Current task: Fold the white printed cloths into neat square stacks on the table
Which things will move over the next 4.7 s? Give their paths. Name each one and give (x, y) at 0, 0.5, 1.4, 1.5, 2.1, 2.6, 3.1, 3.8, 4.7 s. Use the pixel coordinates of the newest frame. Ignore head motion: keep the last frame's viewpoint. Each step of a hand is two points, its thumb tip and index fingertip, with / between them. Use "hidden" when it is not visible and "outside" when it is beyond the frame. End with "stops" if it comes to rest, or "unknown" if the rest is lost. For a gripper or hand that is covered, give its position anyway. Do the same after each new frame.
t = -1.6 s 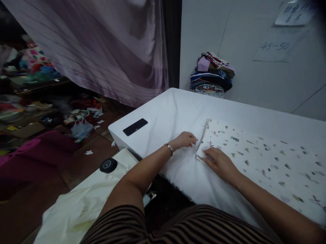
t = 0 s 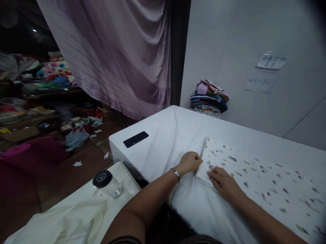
white printed cloth: (255, 178) (254, 177) (256, 179) (254, 179) (251, 180) (247, 178) stops
left hand: (202, 161)/(201, 163) (208, 151)/(205, 150) (208, 148)/(205, 150) (208, 148)/(205, 149) (209, 141)/(206, 142) (210, 141)/(206, 140) stops
right hand: (211, 177)/(207, 177) (212, 177)/(205, 175) (213, 175)/(208, 176) (217, 173)/(212, 175) (267, 183)/(259, 180) outside (255, 166)/(256, 156) (262, 161)/(264, 155) (291, 170)/(296, 167)

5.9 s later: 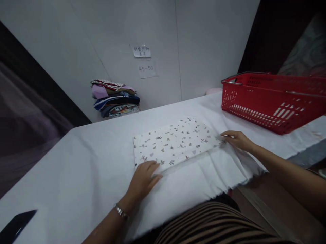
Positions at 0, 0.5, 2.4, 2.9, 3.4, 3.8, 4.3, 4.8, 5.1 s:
left hand: (157, 172)/(158, 163) (153, 176)/(154, 168) (143, 188)/(152, 173) (145, 153)/(141, 148) (147, 142)/(139, 139) (145, 142)/(138, 139) (135, 152)/(131, 151) (139, 151)/(133, 151) (140, 149)/(136, 152)

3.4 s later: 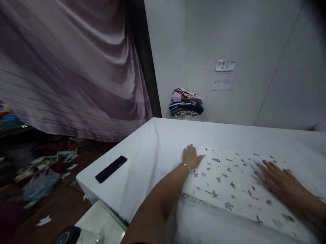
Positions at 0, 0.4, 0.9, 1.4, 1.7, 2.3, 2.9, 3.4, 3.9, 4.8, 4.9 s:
white printed cloth: (238, 178) (237, 178) (239, 178) (238, 179) (240, 181) (234, 179) (234, 178) (234, 180) (236, 178) (245, 178) (246, 179)
left hand: (203, 155)/(196, 147) (201, 153)/(195, 146) (191, 159)/(186, 154) (193, 159)/(187, 155) (194, 157)/(189, 158) (197, 156)/(194, 158) (195, 156)/(191, 159) stops

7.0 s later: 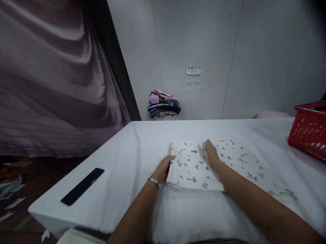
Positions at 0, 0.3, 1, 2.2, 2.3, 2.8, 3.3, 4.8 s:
white printed cloth: (220, 165) (223, 163) (243, 163) (242, 164) (242, 164) (205, 162) (205, 160) (215, 165)
left hand: (176, 157)/(177, 159) (182, 148)/(182, 148) (267, 150)/(254, 148) (221, 152)/(214, 149) (220, 151)/(213, 147) (195, 146)/(192, 142) (213, 202)/(212, 179) (194, 188)/(197, 179)

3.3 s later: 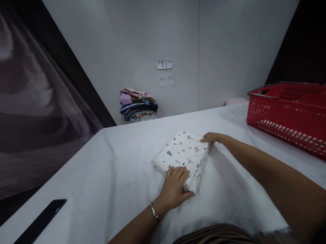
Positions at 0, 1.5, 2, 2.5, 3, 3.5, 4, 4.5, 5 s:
white printed cloth: (184, 157) (193, 159) (192, 160) (192, 159) (194, 160) (196, 162) (194, 162) (193, 163) (193, 164)
left hand: (194, 197)/(191, 174) (175, 189)/(177, 178) (175, 189)/(178, 179) (179, 189)/(179, 179) (179, 190)/(178, 182) (175, 195)/(171, 192) (176, 195)/(172, 191) stops
right hand: (199, 141)/(202, 141) (223, 160)/(232, 166) (225, 161)/(229, 163) (224, 167)/(218, 163) (226, 168)/(220, 165) (191, 183)/(185, 180) (174, 187)/(174, 186) (174, 190)/(173, 186) (175, 187)/(175, 186)

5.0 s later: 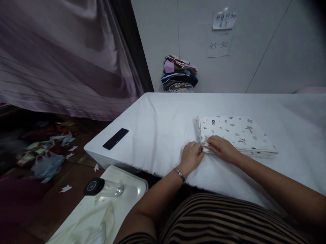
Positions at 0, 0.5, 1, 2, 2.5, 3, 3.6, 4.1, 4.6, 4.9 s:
left hand: (203, 153)/(203, 150) (200, 152)/(200, 153) (203, 152)/(203, 157) (198, 147)/(199, 148) (199, 149)/(199, 150) (202, 140)/(200, 139) (209, 122)/(204, 115) (207, 122)/(202, 116) (202, 116)/(195, 117) (203, 113)/(199, 114)
right hand: (208, 146)/(206, 146) (207, 155)/(203, 147) (205, 149)/(204, 146) (208, 143)/(206, 142) (207, 150)/(203, 147) (224, 154)/(216, 148) (256, 146)/(249, 138) (261, 134)/(255, 130) (242, 117)/(246, 118) (245, 117)/(248, 115)

